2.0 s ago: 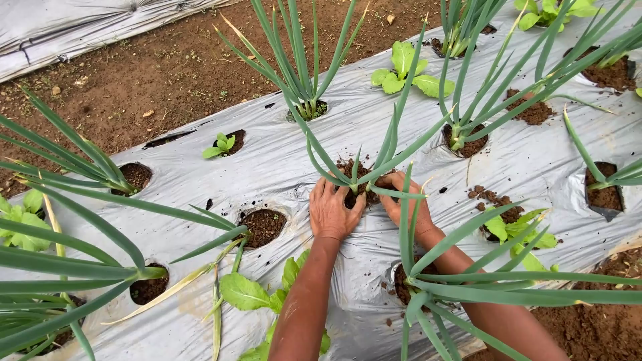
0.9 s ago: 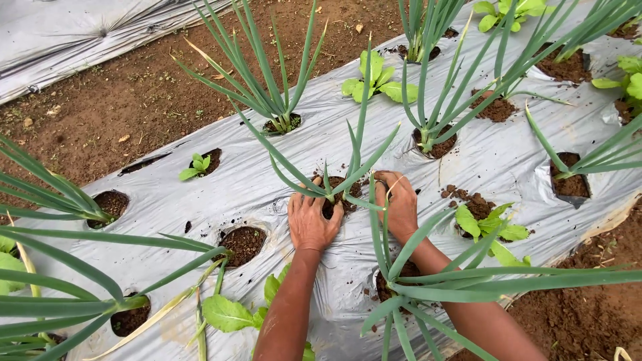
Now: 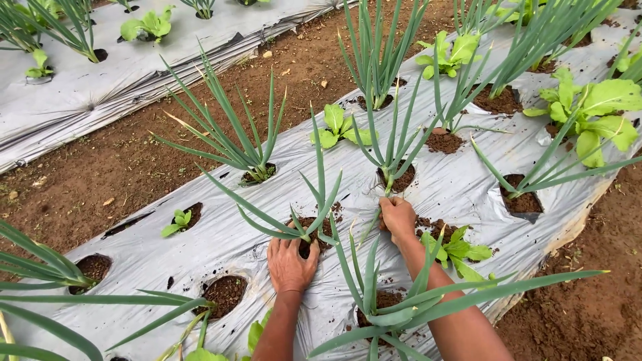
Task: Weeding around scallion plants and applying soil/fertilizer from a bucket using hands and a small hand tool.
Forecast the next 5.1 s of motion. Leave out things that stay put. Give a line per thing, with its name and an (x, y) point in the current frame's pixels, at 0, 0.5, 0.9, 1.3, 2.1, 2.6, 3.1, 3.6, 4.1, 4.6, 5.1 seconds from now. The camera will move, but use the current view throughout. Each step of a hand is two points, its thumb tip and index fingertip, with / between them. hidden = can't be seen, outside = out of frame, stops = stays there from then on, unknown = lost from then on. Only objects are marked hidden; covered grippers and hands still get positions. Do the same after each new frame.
long green scallion leaf: (380, 209) (388, 229) (430, 280) outside outside stops
left hand: (315, 245)/(306, 229) (315, 246)/(304, 233) (315, 248)/(304, 239) (316, 252)/(296, 245) outside/(345, 342) outside outside outside outside outside outside
right hand: (380, 201)/(379, 207) (389, 228)/(385, 236) (450, 307)/(451, 311) outside outside outside outside outside outside outside outside

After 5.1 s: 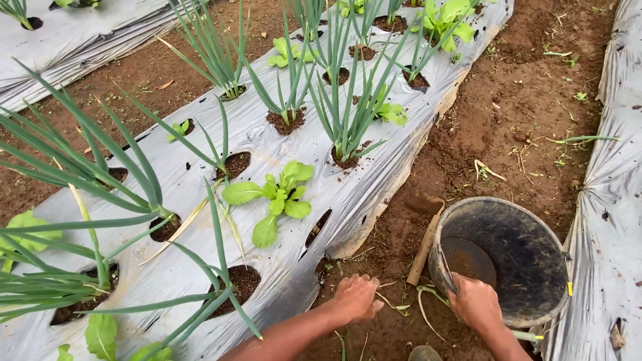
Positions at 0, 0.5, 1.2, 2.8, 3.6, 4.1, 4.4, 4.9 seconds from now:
black plastic bucket: (499, 261) (482, 269) (474, 271) (499, 325) (494, 316) (500, 282) (495, 282) (490, 266)
left hand: (380, 305)/(374, 289) (410, 288)/(410, 259) (398, 293)/(404, 258) (476, 287)/(465, 263) (466, 286)/(454, 260) (473, 260)/(455, 236) (469, 279)/(442, 256) (418, 236)/(404, 235)
right hand: (447, 292)/(453, 273) (444, 294)/(448, 286) (438, 295)/(445, 283) (474, 279)/(494, 275) (435, 289)/(440, 285) (455, 275)/(454, 283) (466, 259)/(462, 266) (449, 237)/(453, 248)

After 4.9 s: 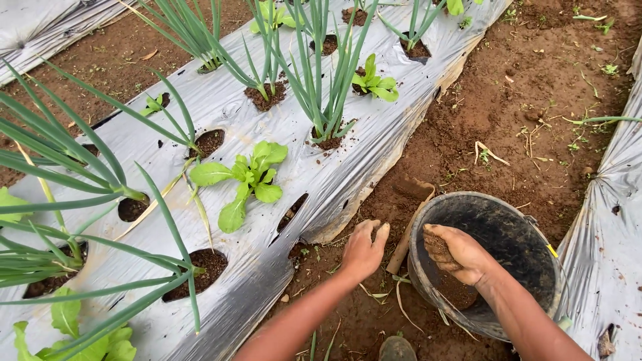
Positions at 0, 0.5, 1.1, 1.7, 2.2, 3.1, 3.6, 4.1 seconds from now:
black plastic bucket: (485, 264) (485, 264) (485, 264) (485, 264) (485, 264) (485, 264) (480, 269) (465, 289)
left hand: (387, 226)/(378, 223) (281, 198)/(277, 189) (246, 186)/(243, 155) (248, 189)/(248, 161) (264, 205)/(266, 191) (335, 207)/(332, 206) (447, 250)/(433, 222) (446, 280)/(466, 246)
right hand: (424, 227)/(427, 239) (321, 189)/(319, 200) (261, 137)/(258, 139) (268, 157)/(264, 157) (272, 185)/(270, 184) (342, 188)/(343, 189) (489, 222)/(476, 226) (487, 248)/(484, 248)

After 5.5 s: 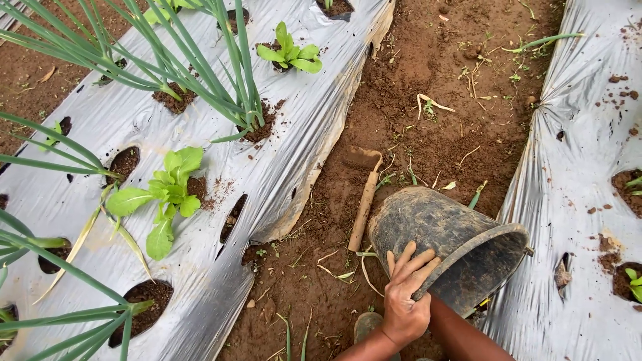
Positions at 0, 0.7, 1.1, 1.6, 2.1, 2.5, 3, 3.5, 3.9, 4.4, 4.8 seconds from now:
black plastic bucket: (448, 251) (449, 241) (448, 231) (460, 199) (460, 199) (460, 199) hidden hidden hidden hidden hidden
handful of brown soil: hidden hidden (416, 223) (390, 223) (273, 245) (161, 158) (128, 149) hidden hidden hidden hidden
left hand: (423, 294)/(437, 259) (413, 279)/(422, 239) (383, 262)/(359, 228) (257, 232)/(253, 223) (159, 229)/(149, 220) (148, 200)/(125, 192) (153, 194)/(131, 192) (158, 194)/(132, 193) (156, 192)/(133, 193) (145, 193)/(121, 190) (145, 193)/(120, 190)
right hand: (411, 231)/(418, 223) (414, 219)/(409, 219) (425, 206)/(428, 210) (395, 197)/(399, 198) (275, 220)/(272, 224) (157, 136)/(154, 142) (122, 127)/(125, 136) (111, 145)/(105, 145) (115, 178)/(114, 179) (111, 181)/(114, 179) (110, 177)/(116, 177)

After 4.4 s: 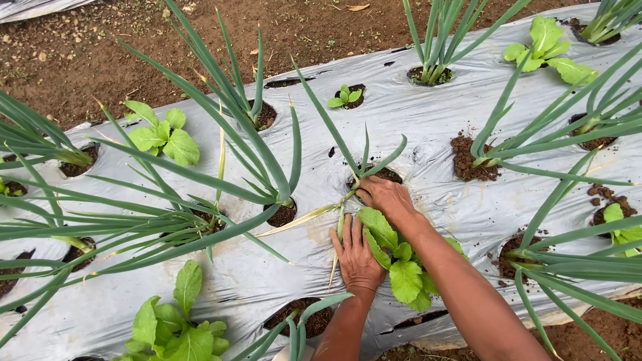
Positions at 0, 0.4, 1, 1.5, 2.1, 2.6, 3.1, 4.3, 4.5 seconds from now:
right hand: (358, 192)/(357, 187) (366, 195)/(367, 195) (352, 211)/(340, 201) (362, 207)/(365, 206) (378, 201)/(376, 188) (371, 201)/(367, 193) (370, 201)/(366, 196) (379, 199)/(376, 196) (384, 198)/(384, 197)

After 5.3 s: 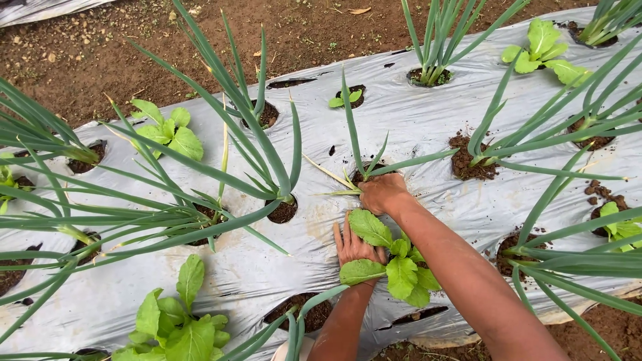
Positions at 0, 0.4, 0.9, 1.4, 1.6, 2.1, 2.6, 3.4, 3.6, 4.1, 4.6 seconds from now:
withered yellow scallion leaves: (341, 183) (341, 183) (341, 183) (341, 183) (341, 183) (341, 183) (341, 183) (341, 183) (341, 183) (355, 191) outside
right hand: (362, 193)/(364, 190) (360, 192)/(369, 196) (364, 194)/(362, 179) (362, 195)/(366, 197) (363, 193)/(368, 200) (361, 190)/(360, 173) (364, 193)/(360, 183) (366, 197)/(363, 187) (371, 200)/(372, 182) (376, 199)/(370, 186) (429, 267)/(432, 257)

